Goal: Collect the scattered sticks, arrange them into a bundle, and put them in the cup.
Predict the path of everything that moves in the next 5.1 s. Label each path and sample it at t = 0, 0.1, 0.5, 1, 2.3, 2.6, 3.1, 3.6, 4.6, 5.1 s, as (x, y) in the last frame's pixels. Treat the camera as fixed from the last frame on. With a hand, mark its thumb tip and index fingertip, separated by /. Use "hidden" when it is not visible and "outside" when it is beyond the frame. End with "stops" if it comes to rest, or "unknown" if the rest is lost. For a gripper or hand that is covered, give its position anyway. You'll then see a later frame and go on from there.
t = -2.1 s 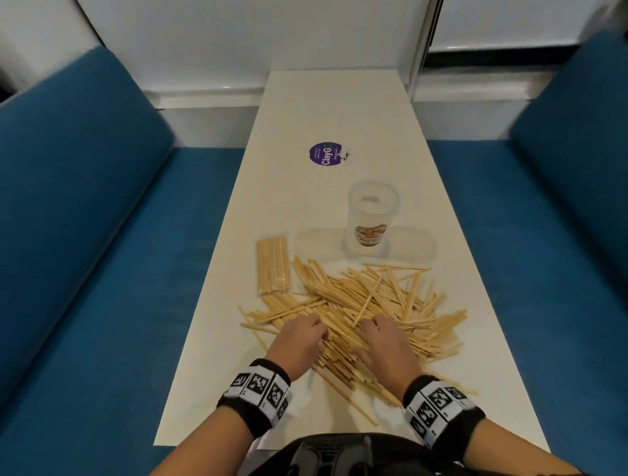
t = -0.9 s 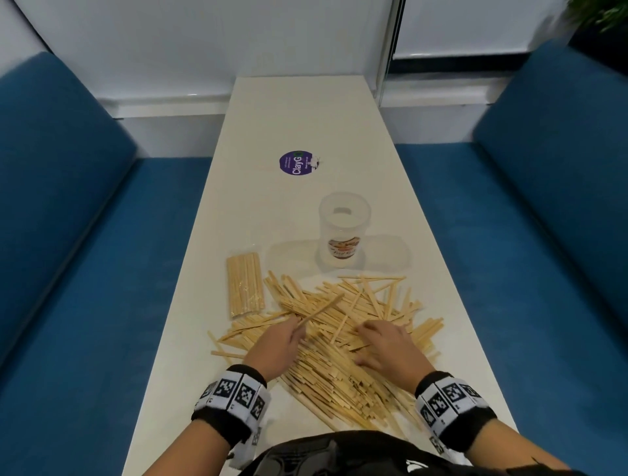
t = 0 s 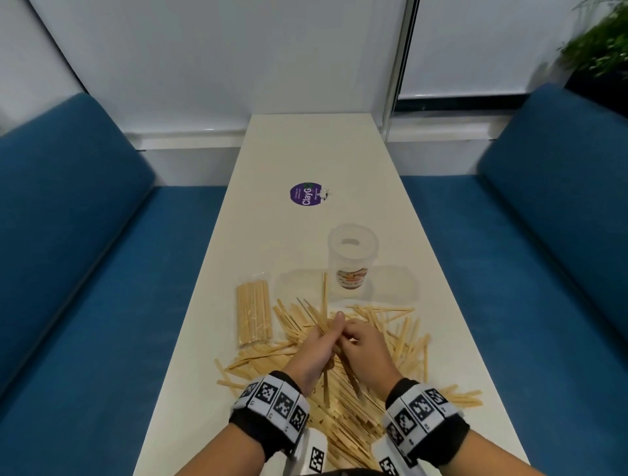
bundle of wooden sticks: (325, 329) (323, 330) (305, 335) (285, 374) (329, 344) (329, 355) (326, 357) (325, 355) (300, 288) (312, 284)
left hand: (343, 309)/(345, 326) (332, 305)/(348, 322) (304, 315)/(327, 327) (282, 333)/(289, 347) (343, 329)/(347, 345) (337, 336)/(338, 358) (337, 339)/(336, 357) (343, 338)/(342, 348) (301, 263)/(320, 285) (325, 274)/(332, 298)
right hand: (334, 332)/(324, 339) (328, 328)/(319, 332) (315, 335)/(302, 322) (349, 392)/(355, 367) (368, 334)/(361, 324) (417, 412)/(413, 376) (423, 395)/(424, 397) (459, 352)/(458, 354) (356, 311)/(339, 340) (345, 294)/(324, 320)

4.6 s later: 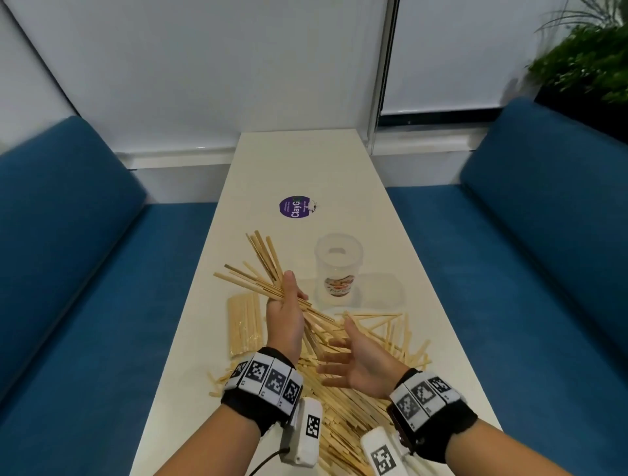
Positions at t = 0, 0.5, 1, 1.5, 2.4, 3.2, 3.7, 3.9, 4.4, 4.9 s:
bundle of wooden sticks: (286, 294) (298, 291) (354, 302) (332, 311) (294, 353) (304, 361) (303, 343) (302, 336) (292, 314) (297, 302)
left hand: (287, 270)/(306, 291) (310, 280)/(317, 303) (354, 330)/(359, 345) (319, 315)/(341, 310) (313, 341)/(316, 346) (318, 334)/(317, 349) (313, 312)/(322, 332) (306, 309)/(319, 329) (292, 289)/(303, 309) (308, 282)/(305, 289)
right hand: (343, 315)/(327, 345) (330, 299)/(312, 325) (338, 272)/(336, 316) (301, 295)/(312, 304) (310, 333)/(312, 351) (334, 348)/(346, 367) (311, 337)/(305, 339) (311, 339)/(300, 323) (313, 328)/(300, 343) (328, 306)/(302, 320)

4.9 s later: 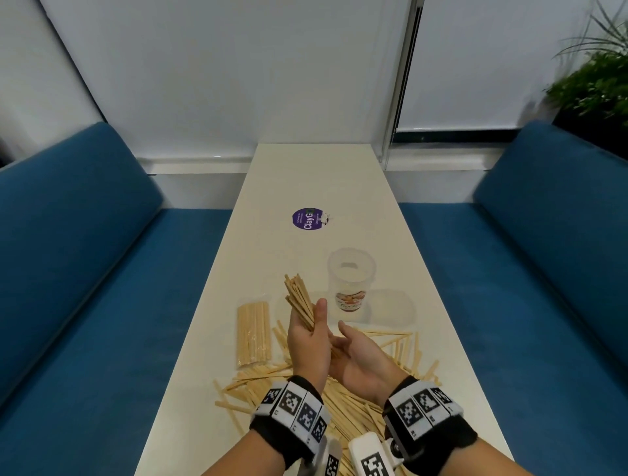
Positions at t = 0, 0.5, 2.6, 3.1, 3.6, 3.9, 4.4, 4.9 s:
bundle of wooden sticks: (309, 316) (345, 351) (361, 249) (353, 267) (346, 281) stops
left hand: (321, 297)/(317, 303) (364, 350)/(360, 330) (250, 404)/(251, 399) unknown
right hand: (340, 322)/(313, 335) (327, 309)/(319, 326) (365, 228)/(377, 236) unknown

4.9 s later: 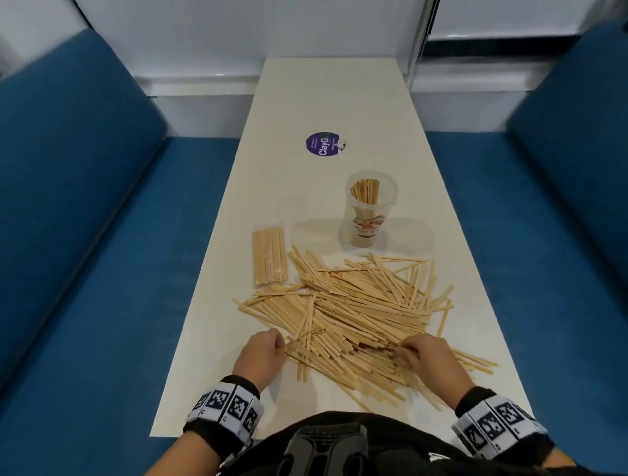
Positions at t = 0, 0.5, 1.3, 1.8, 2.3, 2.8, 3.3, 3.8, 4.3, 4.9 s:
bundle of wooden sticks: hidden (311, 305) (287, 298) (269, 311) (307, 302) (325, 284) (257, 310) (269, 309) (306, 297) (270, 309)
left hand: (283, 343)/(283, 345) (318, 314)/(323, 317) (291, 282)/(302, 301) (280, 300)/(282, 315) (335, 292)/(331, 305) (332, 265)/(340, 286) (266, 298)/(275, 304) (285, 293)/(289, 302) (316, 275)/(329, 280) (278, 286)/(280, 297)
right hand: (393, 348)/(397, 359) (455, 341)/(456, 347) (340, 323)/(348, 316) (352, 322)/(355, 326) (375, 302)/(376, 319) (332, 300)/(334, 317) (299, 320)/(313, 299) (330, 301)/(329, 302) (312, 280)/(313, 277) (320, 373)/(328, 336)

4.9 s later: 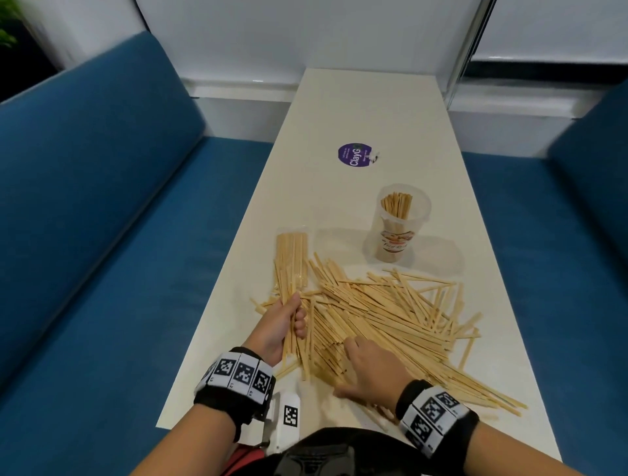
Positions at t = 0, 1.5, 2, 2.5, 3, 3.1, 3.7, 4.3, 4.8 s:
bundle of wooden sticks: (289, 314) (343, 303) (352, 299) (386, 287) (348, 285) (354, 288) (359, 282) (358, 245) (357, 250)
left hand: (299, 292)/(300, 303) (381, 276)/(341, 289) (368, 277)/(349, 276) (408, 269)/(409, 287) (374, 265)/(370, 281) (377, 265)/(375, 284) (373, 256)/(382, 274) (375, 236)/(378, 232) (377, 251)/(378, 250)
right hand: (333, 388)/(344, 350) (364, 314)/(374, 331) (356, 314)/(348, 303) (418, 269)/(396, 273) (436, 259)/(430, 268) (431, 254)/(433, 269) (380, 269)/(376, 285) (383, 275)/(361, 298) (380, 256)/(355, 283)

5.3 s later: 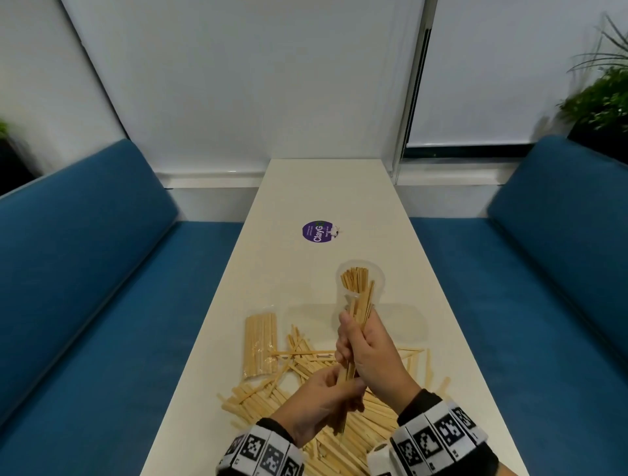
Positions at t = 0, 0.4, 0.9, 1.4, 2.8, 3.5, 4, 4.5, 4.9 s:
bundle of wooden sticks: (353, 353) (341, 339) (353, 348) (362, 333) hidden hidden (361, 299) stops
left hand: (374, 378)/(365, 388) (343, 360)/(356, 361) (342, 346)/(360, 360) (373, 365)/(372, 362) unknown
right hand: (342, 312)/(341, 317) (319, 310)/(330, 295) (340, 294)/(341, 324) (335, 298)/(352, 285) unknown

